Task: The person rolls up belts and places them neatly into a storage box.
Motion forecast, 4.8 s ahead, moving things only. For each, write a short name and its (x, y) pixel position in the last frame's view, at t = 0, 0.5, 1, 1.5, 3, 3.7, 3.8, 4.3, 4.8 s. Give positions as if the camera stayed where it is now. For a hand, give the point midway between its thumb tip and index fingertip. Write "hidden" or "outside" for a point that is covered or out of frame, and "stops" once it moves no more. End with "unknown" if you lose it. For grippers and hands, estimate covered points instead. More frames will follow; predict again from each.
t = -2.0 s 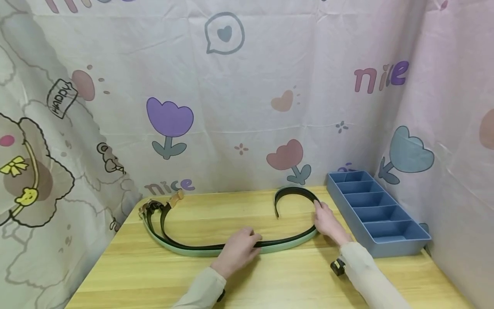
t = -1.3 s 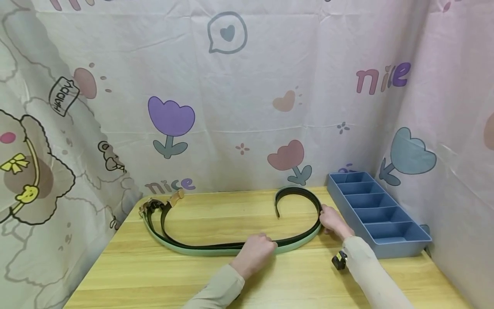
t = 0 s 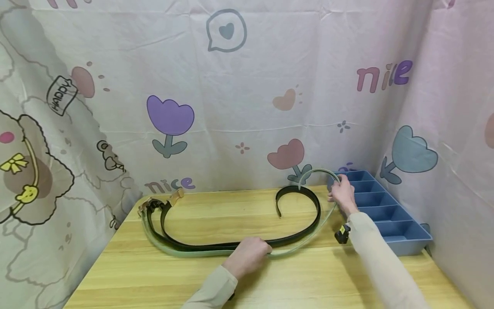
mint green belt: (229, 253) (217, 252) (240, 221) (246, 215) (235, 202) (234, 201) (233, 203) (233, 197) (232, 195)
left hand: (259, 259) (244, 254) (231, 222) (244, 217) (268, 240) (292, 265) (290, 271) (279, 259) (288, 277)
right hand: (335, 179) (337, 182) (328, 204) (321, 225) (316, 243) (297, 246) (296, 251) (301, 252) (300, 258)

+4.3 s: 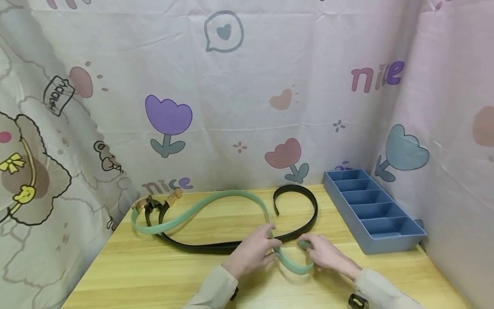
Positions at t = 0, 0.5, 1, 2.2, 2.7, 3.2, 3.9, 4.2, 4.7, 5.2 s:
left hand: (278, 256) (287, 274) (292, 271) (290, 266) (289, 271) (290, 271) (287, 271) (287, 264) stops
right hand: (299, 249) (298, 255) (296, 261) (296, 267) (295, 269) (292, 265) (287, 260) (286, 256) (295, 265) (292, 268)

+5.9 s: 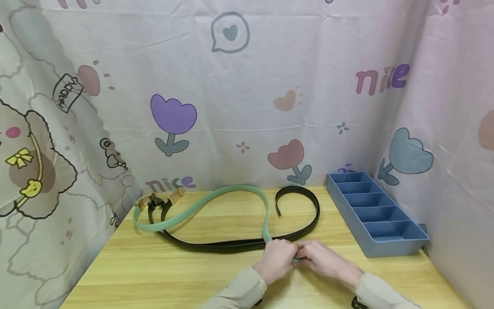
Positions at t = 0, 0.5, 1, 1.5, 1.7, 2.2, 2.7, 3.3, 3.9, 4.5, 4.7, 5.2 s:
mint green belt: (233, 188) (232, 187) (231, 187) (231, 187) (230, 187) (229, 188) (227, 188) (225, 188) (223, 189) (220, 190) stops
left hand: (286, 264) (286, 265) (287, 266) (285, 261) (286, 257) (283, 257) (283, 252) (281, 253) (282, 255) (280, 252) stops
right hand: (291, 267) (291, 268) (289, 270) (289, 260) (287, 256) (288, 256) (286, 253) (284, 254) (283, 255) (285, 253) (283, 251) (282, 249)

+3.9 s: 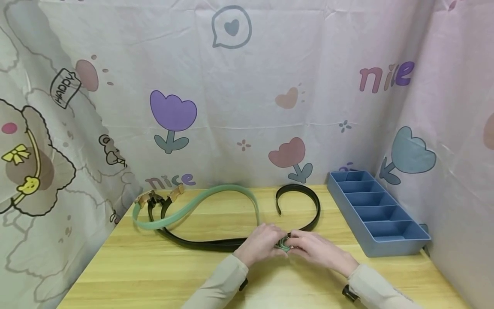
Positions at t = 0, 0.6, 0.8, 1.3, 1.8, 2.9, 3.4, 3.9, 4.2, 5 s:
mint green belt: (223, 187) (220, 188) (219, 189) (218, 190) (215, 191) (205, 199) (210, 231) (225, 249) (227, 250) (226, 243)
left hand: (282, 254) (281, 251) (280, 250) (280, 249) (280, 250) (236, 225) (260, 241) (283, 278) (289, 286) (289, 258)
right hand: (284, 254) (285, 252) (283, 251) (283, 248) (284, 248) (308, 238) (314, 227) (305, 237) (303, 239) (319, 219)

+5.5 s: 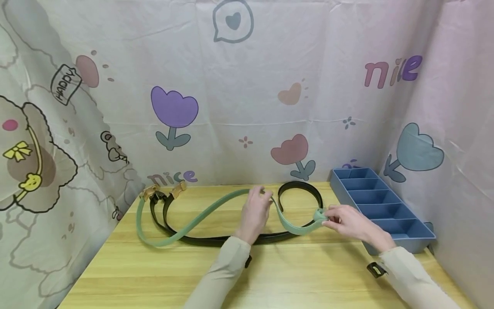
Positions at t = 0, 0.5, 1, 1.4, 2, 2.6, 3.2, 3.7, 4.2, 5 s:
mint green belt: (220, 202) (215, 207) (212, 209) (211, 209) (209, 212) (205, 212) (204, 214) (202, 215) (200, 219) (206, 237)
left hand: (268, 202) (268, 210) (306, 235) (304, 244) (304, 249) (302, 244) (303, 243) (298, 249) (298, 259) (304, 263)
right hand: (321, 228) (310, 237) (310, 244) (307, 249) (302, 252) (300, 246) (300, 248) (300, 250) (304, 263) (324, 261)

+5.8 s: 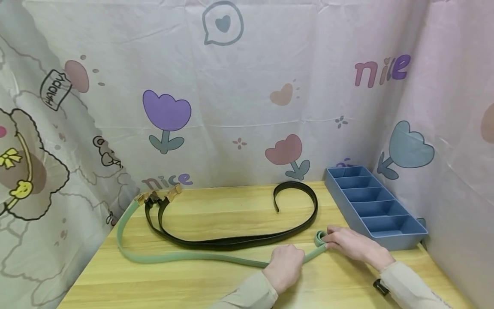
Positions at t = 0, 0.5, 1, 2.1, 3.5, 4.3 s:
mint green belt: (205, 256) (202, 255) (202, 255) (198, 255) (195, 253) (193, 253)
left hand: (291, 266) (313, 248) (319, 249) (309, 248) (301, 256) (302, 258)
right hand: (322, 252) (321, 250) (321, 248) (315, 253) (307, 260) (305, 262)

